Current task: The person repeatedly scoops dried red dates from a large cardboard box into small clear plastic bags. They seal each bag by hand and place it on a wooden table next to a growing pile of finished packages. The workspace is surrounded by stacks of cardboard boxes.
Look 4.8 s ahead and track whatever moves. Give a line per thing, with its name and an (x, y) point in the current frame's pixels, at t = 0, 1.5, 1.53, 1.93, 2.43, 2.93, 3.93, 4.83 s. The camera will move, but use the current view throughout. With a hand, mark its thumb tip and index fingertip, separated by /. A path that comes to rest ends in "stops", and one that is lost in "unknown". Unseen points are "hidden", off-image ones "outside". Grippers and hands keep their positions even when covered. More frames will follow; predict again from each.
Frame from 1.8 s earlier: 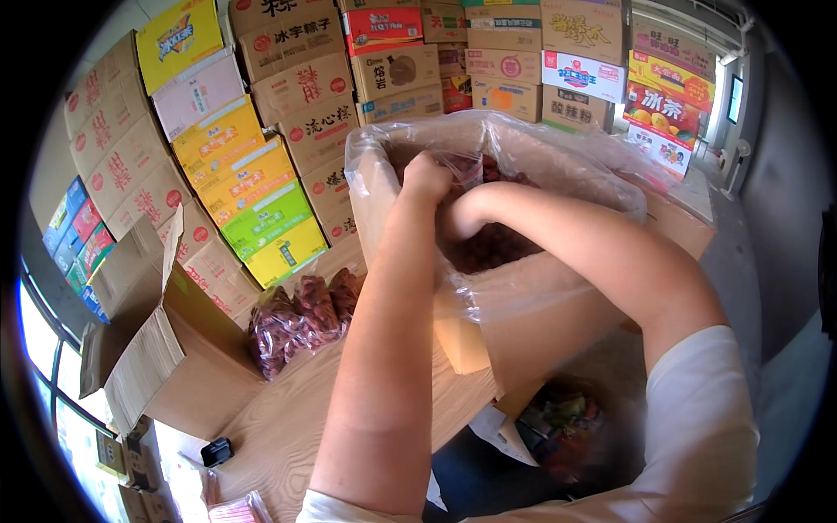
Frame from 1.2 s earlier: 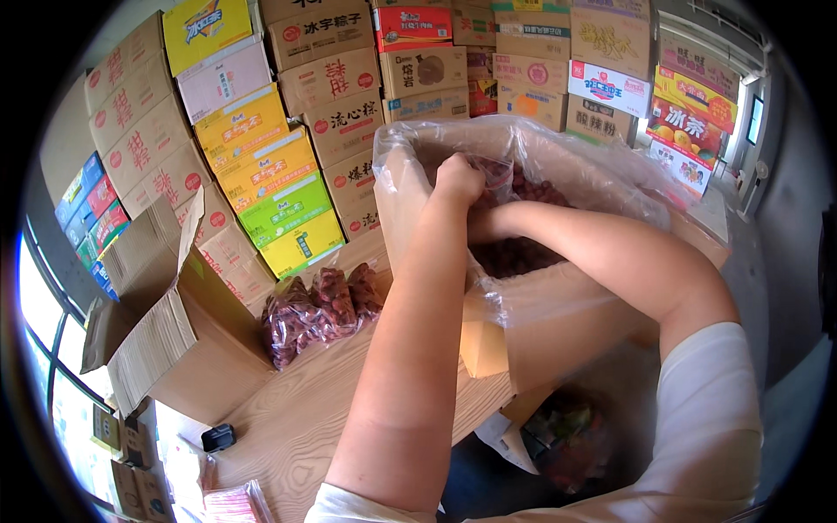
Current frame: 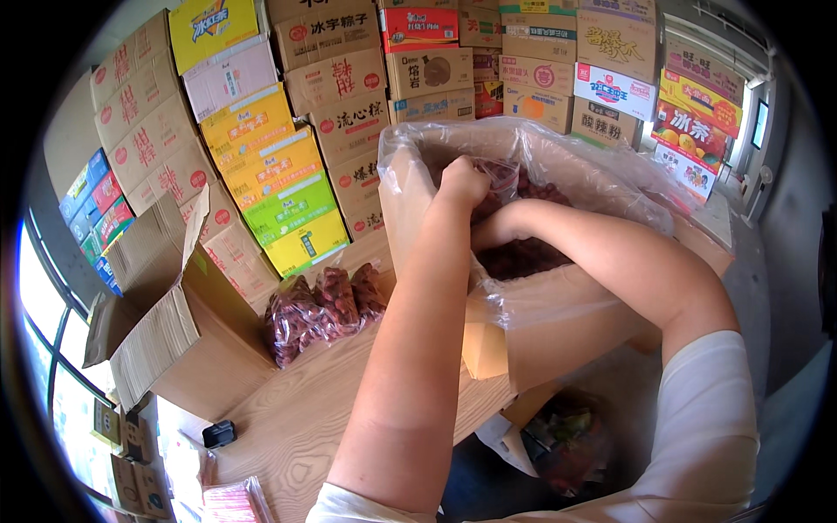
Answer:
left hand: (487, 179)/(484, 172) (489, 178)/(486, 173) (490, 178)/(486, 174) (490, 177)/(489, 175) (490, 179)/(492, 177) (491, 179)/(486, 167) (493, 178)/(479, 153) (492, 178)/(478, 155)
right hand: (465, 253)/(458, 239) (502, 281)/(491, 277) (509, 285)/(490, 279) (517, 289)/(493, 282) (518, 289)/(495, 283) (522, 290)/(499, 282) (497, 109)/(515, 108) (509, 102)/(500, 120)

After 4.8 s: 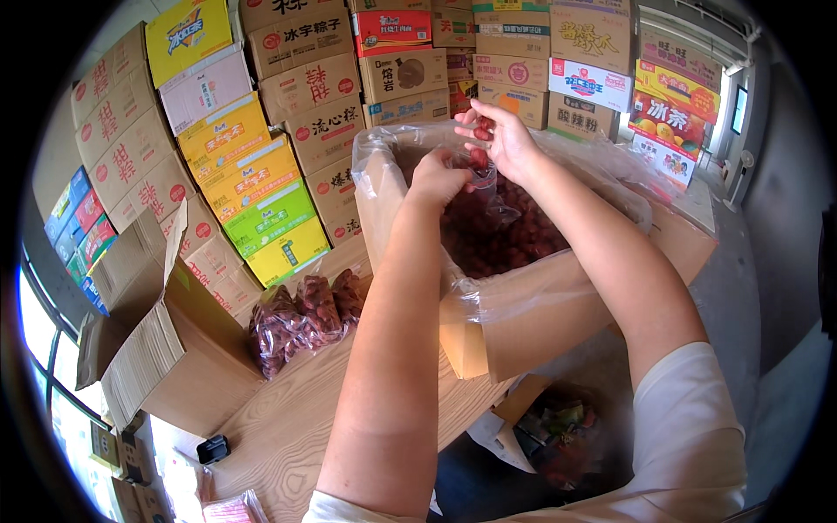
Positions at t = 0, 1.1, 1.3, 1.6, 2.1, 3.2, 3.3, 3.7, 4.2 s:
clear zip bag of red dates: (475, 196) (469, 197) (471, 195) (473, 196) (478, 194) (474, 192) (476, 192) (470, 193) (468, 178)
left hand: (464, 177)/(449, 156) (446, 174)/(436, 164) (452, 172)/(443, 167) (449, 172)/(439, 157) (468, 165)/(448, 162) (457, 171)/(450, 159) stops
right hand: (477, 100)/(470, 119) (502, 241)/(508, 223) (497, 242)/(508, 230) (497, 247)/(507, 237) (495, 253)/(513, 259) (474, 279)/(463, 275) (483, 280)/(462, 271) (492, 282)/(458, 265) (504, 229)/(475, 211)

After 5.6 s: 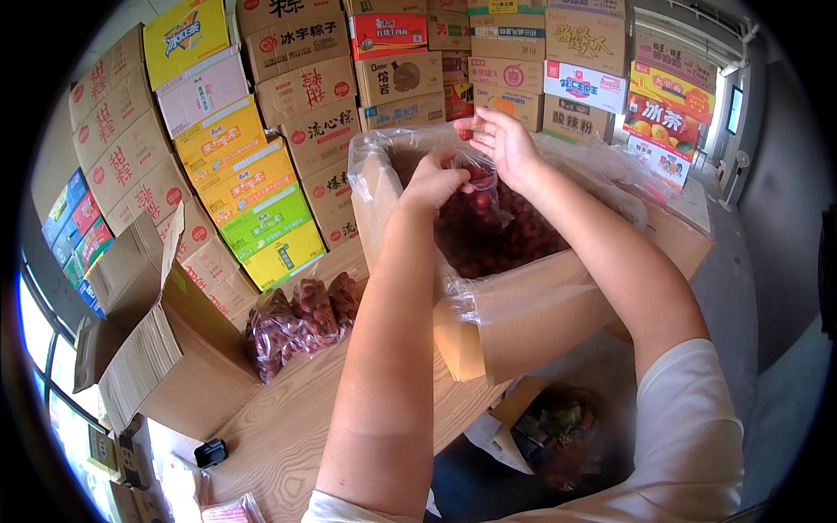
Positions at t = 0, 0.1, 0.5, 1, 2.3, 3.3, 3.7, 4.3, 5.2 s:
handful of dried red dates: (467, 136) (462, 156) hidden hidden hidden hidden hidden hidden hidden
handful of dried red dates: hidden hidden hidden hidden hidden hidden (475, 264) (478, 242) (484, 132)
left hand: (467, 176)/(458, 154) (464, 174)/(456, 153) (446, 167)/(442, 156) (445, 166)/(439, 150) (448, 163)/(445, 153) (452, 167)/(451, 156) (450, 166)/(454, 160) (450, 165)/(449, 155) (463, 175)/(460, 155)
right hand: (482, 107)/(478, 122) (484, 105)/(478, 123) (469, 141)/(464, 165) (460, 270)/(459, 269) (455, 272)/(468, 281) (472, 283)/(460, 286) (495, 295)/(459, 292) (484, 278)/(464, 277) (472, 109)/(473, 109)

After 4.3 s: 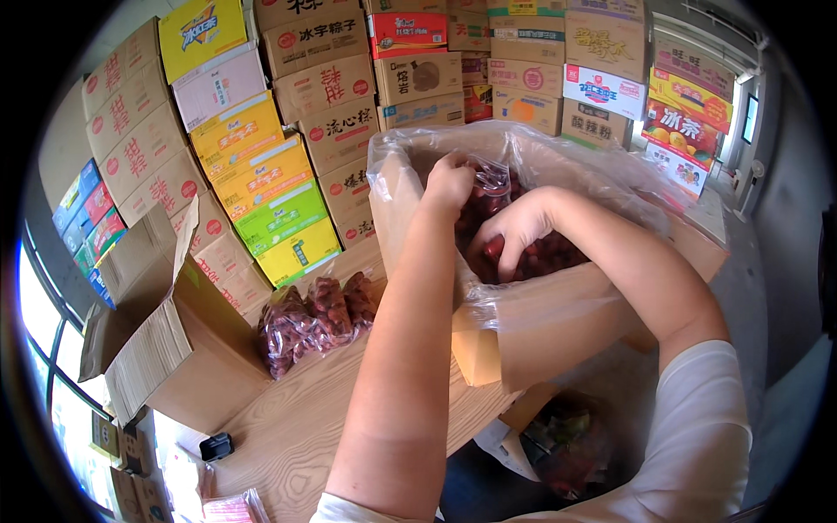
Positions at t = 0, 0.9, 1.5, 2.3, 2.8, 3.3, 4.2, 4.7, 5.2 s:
clear zip bag of red dates: (488, 191) (501, 205) (498, 203) (494, 200) (492, 200) (475, 185) (490, 199) (489, 199) (487, 183)
handful of dried red dates: (498, 247) (507, 136) (498, 151) hidden hidden hidden hidden hidden hidden
left hand: (471, 168)/(470, 158) (484, 178)/(481, 158) (481, 174)/(474, 157) (471, 176)/(469, 159) (465, 173)/(468, 159) (430, 157)/(445, 138) (455, 171)/(465, 164) (454, 173)/(470, 161) (440, 150)/(441, 138)
right hand: (503, 284)/(482, 282) (495, 112)/(496, 111) (500, 109)/(490, 113) (475, 136)/(463, 145) (509, 173)/(491, 161) (505, 135)/(492, 122) (509, 150)/(504, 139) (508, 167)/(502, 158) (516, 123)/(510, 106)

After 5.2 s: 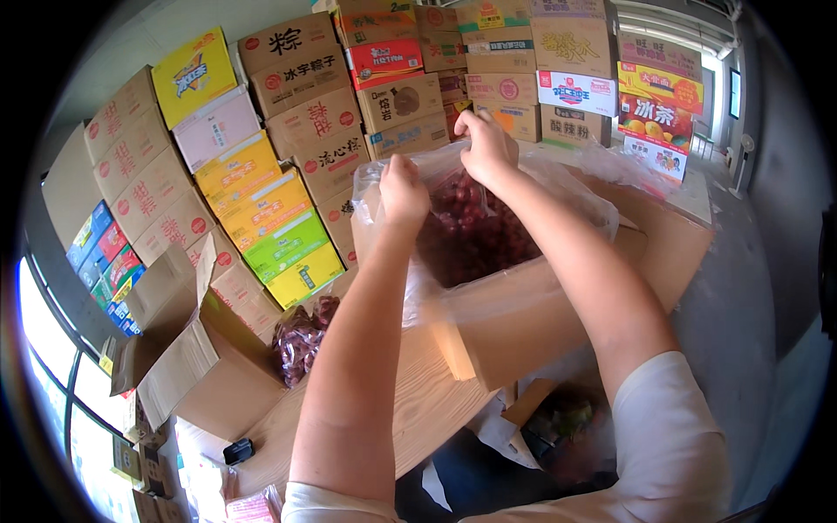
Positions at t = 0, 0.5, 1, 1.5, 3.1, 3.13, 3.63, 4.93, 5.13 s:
clear zip bag of red dates: (452, 203) (308, 236) (304, 454) (341, 465) (341, 468) (341, 468) (329, 473) (337, 460) (339, 457)
left hand: (410, 180)/(409, 170) (229, 182)/(230, 162) (265, 462)/(255, 447) (300, 481)/(311, 452) (309, 477)/(312, 446) (309, 477)/(312, 446) (291, 479)/(300, 458) (302, 464)/(312, 440) (306, 460)/(314, 437)
right hand: (472, 147)/(464, 133) (323, 118)/(316, 110) (313, 407)/(293, 396) (375, 474)/(346, 436) (352, 472)/(330, 428) (348, 460)/(330, 421) (343, 434)/(305, 420) (352, 291)/(361, 273) (440, 207)/(447, 198)

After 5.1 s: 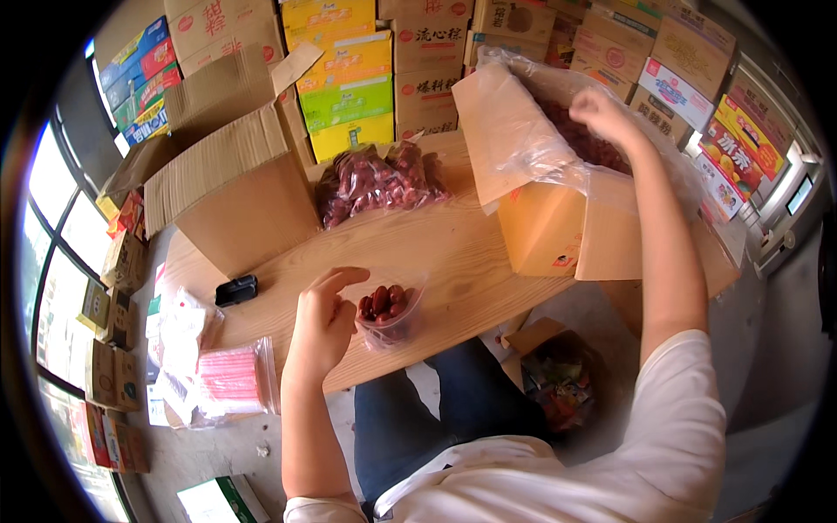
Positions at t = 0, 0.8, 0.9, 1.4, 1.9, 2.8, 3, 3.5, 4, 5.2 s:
handful of dried red dates: hidden hidden hidden hidden hidden (597, 142) (501, 117) (358, 235) (368, 241) hidden
left hand: (345, 307)/(365, 280) (343, 304)/(365, 274) (343, 305)/(364, 274) (341, 304)/(362, 274) (341, 306)/(362, 277) (345, 300)/(364, 267) (343, 299)/(360, 267) (348, 297)/(360, 267) (351, 292)/(361, 266) (341, 305)/(344, 276)
right hand: (573, 108)/(577, 104) (564, 162)/(569, 163) (561, 162)/(567, 163) (557, 163)/(564, 166) (570, 168)/(574, 174) (568, 120)/(573, 126) (472, 84)/(472, 95) (360, 216)/(355, 213) (371, 227)/(370, 224) (414, 278)/(399, 254)

